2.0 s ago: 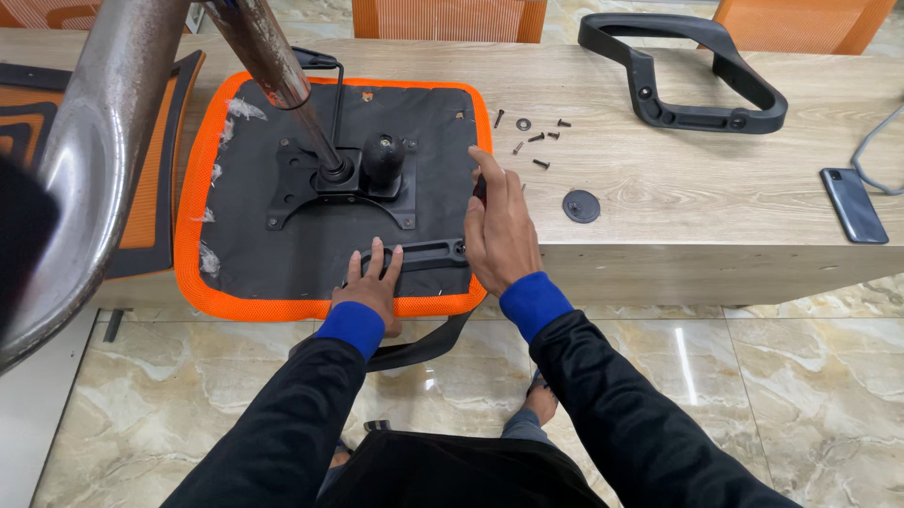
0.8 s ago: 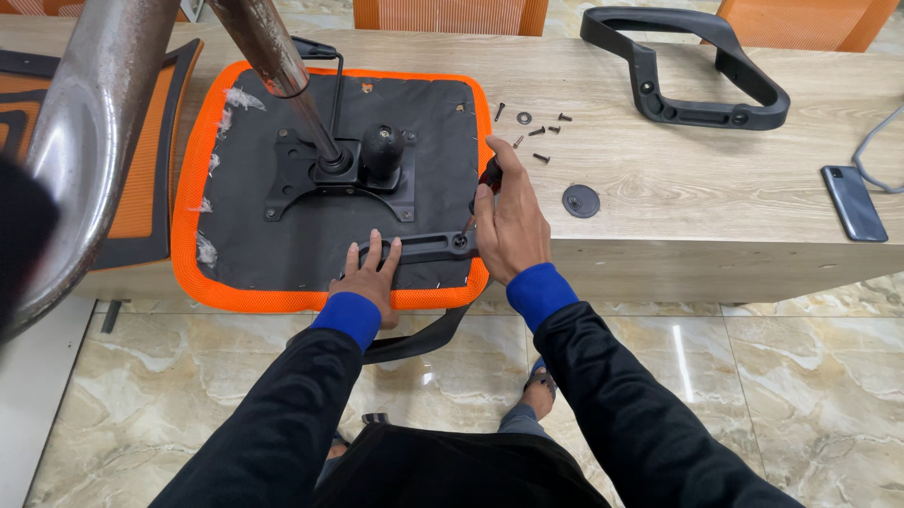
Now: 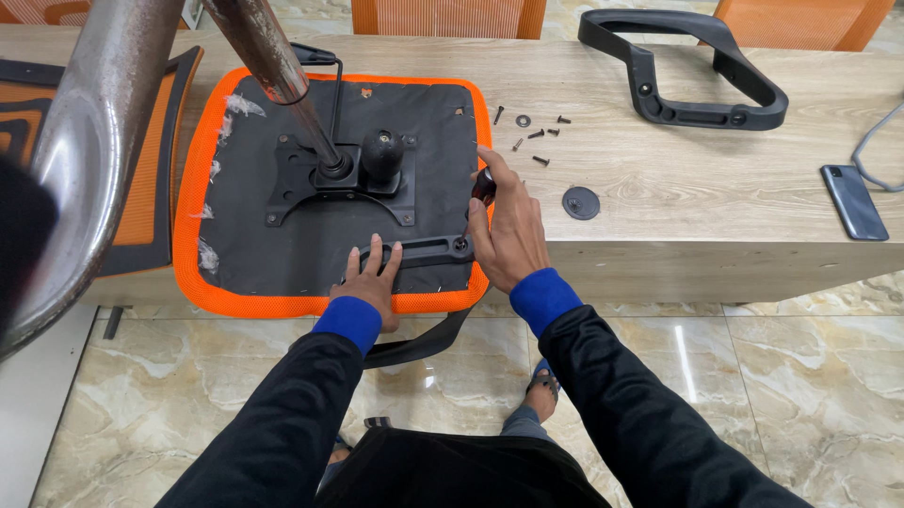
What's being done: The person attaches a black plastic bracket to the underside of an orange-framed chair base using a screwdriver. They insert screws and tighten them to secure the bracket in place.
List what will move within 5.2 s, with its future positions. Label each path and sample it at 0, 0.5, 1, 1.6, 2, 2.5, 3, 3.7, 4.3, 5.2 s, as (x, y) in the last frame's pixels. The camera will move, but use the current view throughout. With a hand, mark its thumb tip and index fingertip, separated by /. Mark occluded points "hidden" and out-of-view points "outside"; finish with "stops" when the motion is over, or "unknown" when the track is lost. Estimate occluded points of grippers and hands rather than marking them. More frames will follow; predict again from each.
black-handled screwdriver: (482, 190) (473, 197) (470, 204) (488, 197) (488, 201) (491, 196) (489, 196) (485, 204) (482, 198) (467, 207)
right hand: (471, 198)/(481, 146) (461, 206)/(466, 154) (454, 214)/(465, 168) (483, 203)/(492, 154) (485, 206)/(490, 158) (481, 203)/(493, 157) (480, 203)/(488, 158) (468, 211)/(478, 168) (475, 211)/(480, 163) (460, 224)/(460, 173)

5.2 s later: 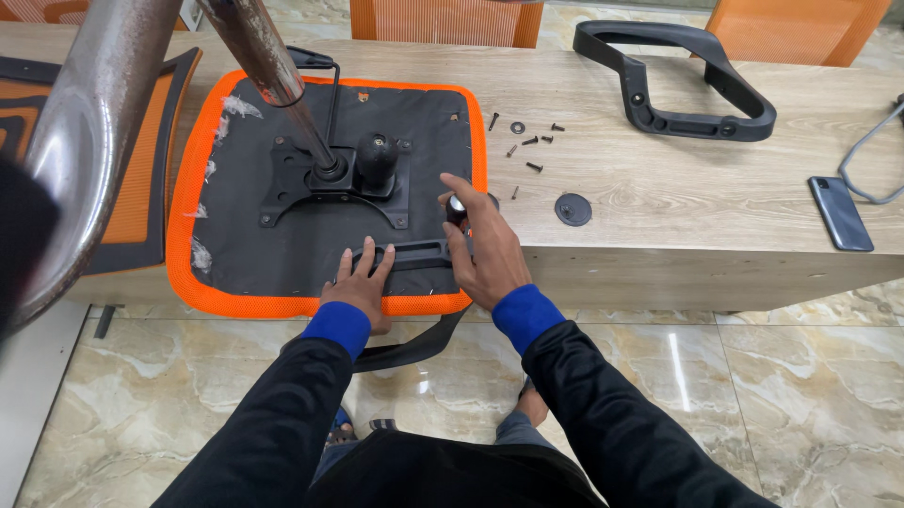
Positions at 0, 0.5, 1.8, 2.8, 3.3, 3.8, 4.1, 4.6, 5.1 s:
black-handled screwdriver: (455, 212) (462, 203) (478, 199) (480, 197) (485, 198) (496, 192) (489, 195) (488, 192) (494, 202)
right hand: (448, 228)/(448, 178) (455, 213)/(452, 170) (471, 211)/(474, 159) (467, 203)/(471, 162) (481, 206)/(483, 157) (492, 199)/(498, 148) (483, 202)/(493, 152) (483, 202)/(490, 146) (483, 210)/(497, 166)

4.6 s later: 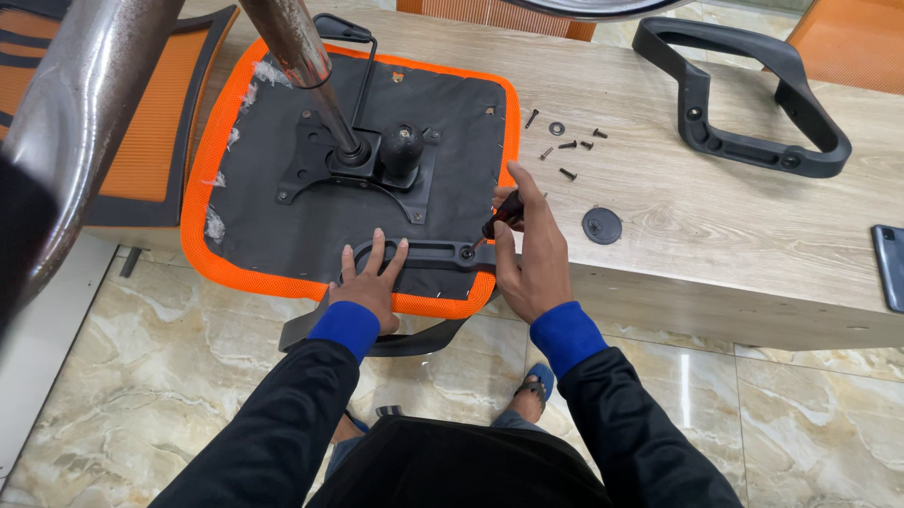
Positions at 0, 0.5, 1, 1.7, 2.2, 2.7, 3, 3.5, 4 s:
right hand: (497, 223)/(513, 166) (498, 229)/(519, 184) (498, 225)/(519, 182) (503, 221)/(523, 181) (508, 227)/(529, 170) (489, 238)/(508, 190) (494, 236)/(511, 185) (499, 228)/(517, 191) (502, 232)/(520, 179)

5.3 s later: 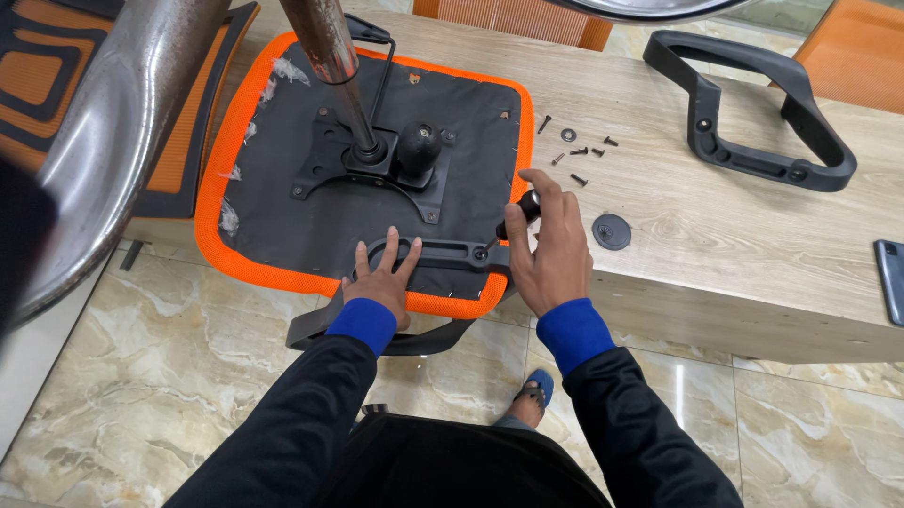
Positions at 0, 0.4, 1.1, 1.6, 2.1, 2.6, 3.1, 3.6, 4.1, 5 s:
black-handled screwdriver: (521, 212) (523, 222) (530, 218) (530, 223) (524, 230) (531, 227) stops
right hand: (511, 211)/(528, 177) (511, 217)/(525, 186) (526, 216)/(547, 177) (526, 228)/(545, 180) (508, 233)/(529, 192) (526, 226)/(549, 183) (521, 230)/(536, 183) (512, 230)/(533, 193) (522, 223)/(541, 192) (527, 228)/(542, 182)

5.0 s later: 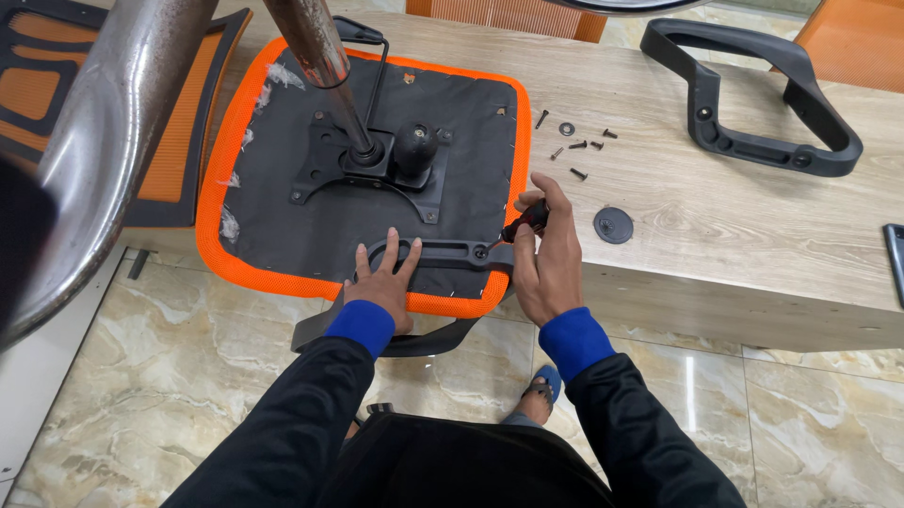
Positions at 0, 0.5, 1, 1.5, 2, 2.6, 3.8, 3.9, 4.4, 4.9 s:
black-handled screwdriver: (527, 219) (530, 219) (528, 220) (529, 216) (525, 218) (526, 202) (522, 205) (516, 206) (508, 213) (517, 209)
right hand: (524, 225)/(538, 177) (522, 224)/(538, 181) (513, 222)/(534, 177) (523, 221)/(537, 168) (511, 224)/(531, 174) (526, 201)/(539, 156) (520, 206)/(531, 159) (506, 211)/(518, 161) (493, 220)/(504, 174) (505, 211)/(510, 173)

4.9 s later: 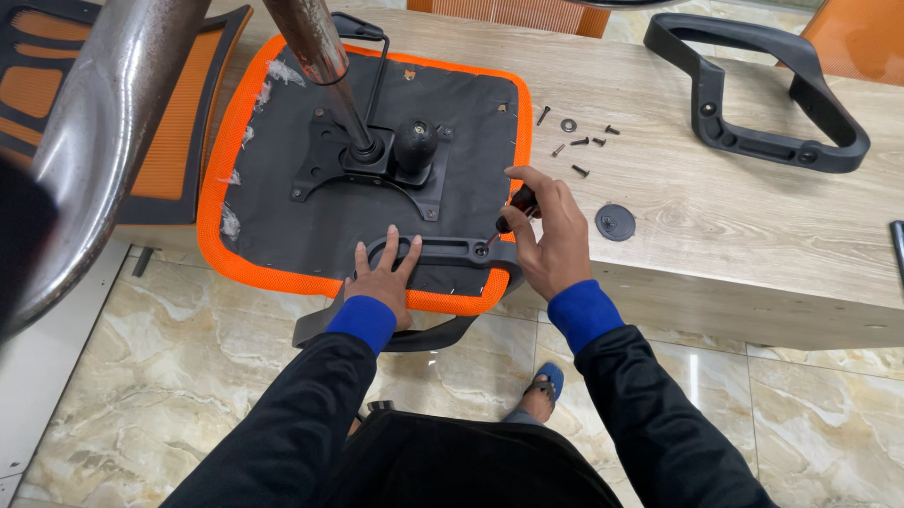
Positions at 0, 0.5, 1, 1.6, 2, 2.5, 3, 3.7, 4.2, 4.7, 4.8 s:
black-handled screwdriver: (517, 205) (512, 200) (523, 194) (520, 202) (502, 200) (496, 211) (495, 205) (501, 200) (505, 199) stops
right hand: (506, 207)/(511, 169) (497, 202)/(507, 166) (517, 186)/(522, 154) (507, 162)/(502, 175) (483, 166)/(506, 190) (489, 164)/(492, 196) (493, 158)/(502, 193) (493, 177)/(476, 188) (473, 177)/(455, 199) (503, 162)/(525, 190) (511, 163)/(530, 194)

